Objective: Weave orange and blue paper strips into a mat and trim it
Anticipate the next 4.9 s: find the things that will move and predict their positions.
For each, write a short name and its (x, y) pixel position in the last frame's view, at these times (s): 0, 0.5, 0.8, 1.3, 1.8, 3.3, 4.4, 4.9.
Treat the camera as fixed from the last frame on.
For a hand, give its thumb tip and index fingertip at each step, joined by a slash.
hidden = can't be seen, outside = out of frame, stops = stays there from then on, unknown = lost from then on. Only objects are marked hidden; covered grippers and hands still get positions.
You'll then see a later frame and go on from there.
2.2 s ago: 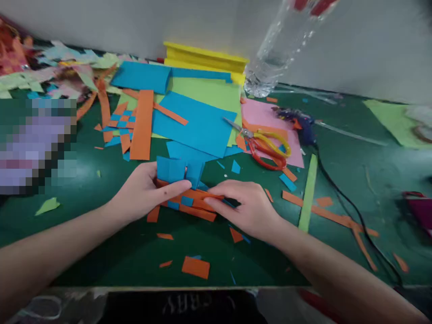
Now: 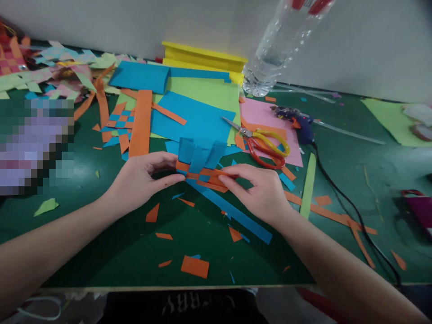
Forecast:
orange and blue woven paper mat: (199, 168) (197, 171) (200, 175) (201, 174) (201, 175) (198, 188) (191, 202) (187, 197)
left hand: (186, 176)/(180, 167) (186, 176)/(177, 178) (187, 180)/(177, 185) (187, 178)/(178, 185) (187, 178)/(179, 185) (182, 171)/(174, 188) (197, 193)/(193, 192) (192, 184)/(182, 191)
right hand: (221, 177)/(218, 178) (221, 178)/(216, 179) (218, 181)/(214, 181) (219, 181)/(215, 182) (220, 181)/(215, 182) (214, 191)/(212, 194) (208, 206)/(206, 209) (211, 196)/(208, 200)

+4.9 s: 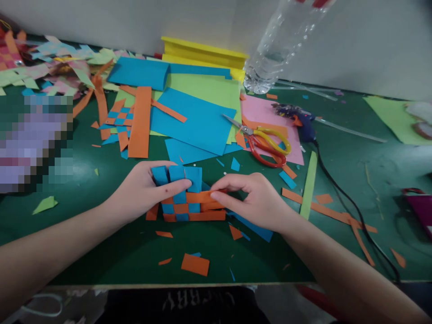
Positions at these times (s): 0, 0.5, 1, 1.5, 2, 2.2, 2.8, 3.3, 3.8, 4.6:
orange and blue woven paper mat: (187, 195) (187, 194) (187, 193) (186, 194) (193, 179) (197, 171) (197, 174) (198, 178) (190, 199) (186, 188)
left hand: (193, 182)/(182, 189) (190, 178)/(181, 186) (189, 178)/(178, 187) (189, 177)/(177, 188) (187, 177)/(189, 167) (193, 185)/(193, 177) (195, 186)/(192, 187) (195, 188)/(188, 190) (195, 193)/(187, 199) (190, 177)/(183, 188)
right hand: (212, 194)/(209, 198) (211, 193)/(209, 197) (210, 199)/(205, 193) (210, 198)/(207, 200) (218, 183)/(216, 187) (221, 178)/(218, 182) (222, 180)/(220, 185) (217, 186)/(216, 192) (210, 205)/(209, 208) (212, 196)/(218, 202)

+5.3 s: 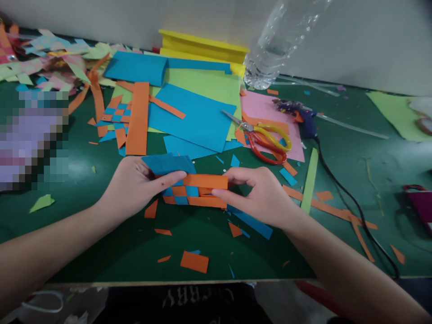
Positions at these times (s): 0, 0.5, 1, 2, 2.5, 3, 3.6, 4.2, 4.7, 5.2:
orange and blue woven paper mat: (184, 183) (182, 178) (181, 175) (181, 175) (182, 175) (183, 180) (189, 189) (191, 188) (192, 190) (196, 177)
left hand: (182, 174)/(171, 188) (178, 170)/(155, 190) (176, 166)/(159, 185) unknown
right hand: (211, 192)/(221, 196) (211, 193)/(213, 202) (210, 195)/(213, 201) (232, 160)/(229, 148) (218, 179)/(217, 181) (212, 190)/(213, 175) (214, 186)/(211, 189) (216, 185)/(213, 188) (213, 192)/(208, 193) (221, 181)/(215, 182)

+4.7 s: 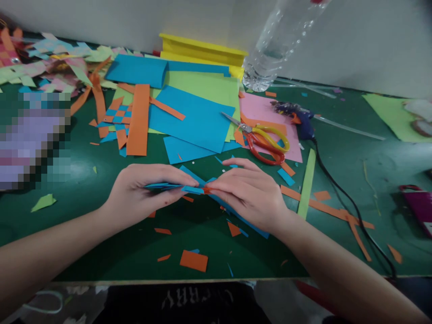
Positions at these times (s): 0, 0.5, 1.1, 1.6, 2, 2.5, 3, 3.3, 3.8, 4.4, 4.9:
orange and blue woven paper mat: (192, 189) (195, 176) (197, 166) (197, 167) (199, 165) (190, 200) (188, 201) (187, 198) (186, 196) (184, 187) (200, 169)
left hand: (185, 189)/(198, 189) (187, 180)/(192, 171) (177, 165)/(175, 168) (178, 165)/(177, 167) (168, 154)/(178, 151) (194, 193)/(185, 201) (191, 191)/(175, 198) (191, 186)/(175, 195) (192, 184)/(173, 193) (184, 171)/(166, 185) (179, 166)/(177, 167)
right hand: (212, 191)/(207, 192) (220, 180)/(213, 181) (222, 172)/(216, 174) (220, 173)/(214, 174) (219, 176)/(219, 182) (209, 205)/(208, 209) (207, 201)/(206, 204) (208, 196)/(207, 201) (210, 194)/(209, 199) (205, 209)/(206, 190) (225, 172)/(229, 155)

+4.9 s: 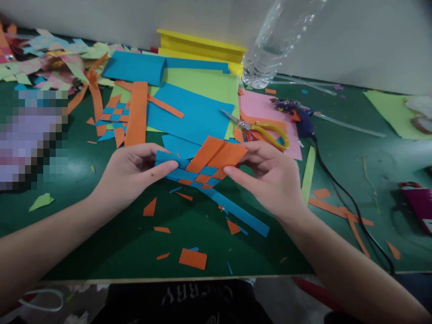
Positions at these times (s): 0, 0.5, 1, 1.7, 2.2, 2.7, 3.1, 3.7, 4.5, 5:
orange and blue woven paper mat: (198, 167) (201, 171) (199, 167) (199, 168) (197, 167) (198, 168) (197, 167) (195, 163) (195, 162) (198, 158)
left hand: (177, 164)/(176, 165) (182, 177)/(185, 171) (181, 172)/(179, 170) (182, 173)/(181, 170) (183, 173)/(179, 175) (182, 174)/(180, 173) (184, 174)/(178, 179) (187, 178)/(176, 179) (186, 180)/(174, 181) (187, 183)/(182, 163)
right hand: (224, 170)/(228, 153) (223, 173)/(224, 169) (215, 179)/(221, 172) (216, 177)/(219, 174) (220, 172)/(216, 172) (218, 174)/(217, 173) (209, 184)/(211, 175) (208, 187)/(215, 190) (209, 185)/(214, 192) (210, 182)/(221, 190)

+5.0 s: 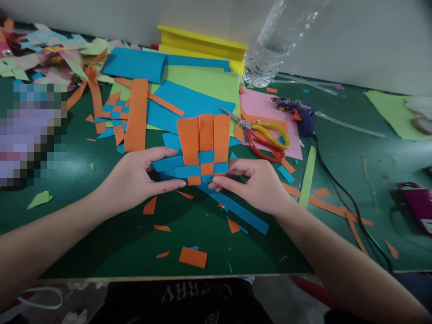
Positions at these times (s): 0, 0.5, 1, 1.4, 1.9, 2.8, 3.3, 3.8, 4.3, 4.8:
orange and blue woven paper mat: (199, 157) (200, 157) (203, 159) (215, 177) (214, 173) (209, 159) (207, 169) (199, 169) (197, 165) (196, 172)
left hand: (188, 182)/(183, 162) (186, 178)/(181, 158) (184, 177)/(180, 153) (192, 184)/(193, 170) (191, 185)/(192, 168) (185, 179)/(183, 153) (182, 178)/(182, 157) (172, 167)/(178, 151) (166, 166)/(172, 149) (169, 168)/(175, 163)
right hand: (211, 181)/(222, 188) (210, 180)/(217, 187) (210, 186)/(212, 175) (198, 199)/(198, 194) (202, 196)/(202, 196) (207, 187)/(212, 193) (212, 188)/(212, 159) (218, 179)/(217, 158) (214, 184)/(214, 155) (216, 177)/(213, 174)

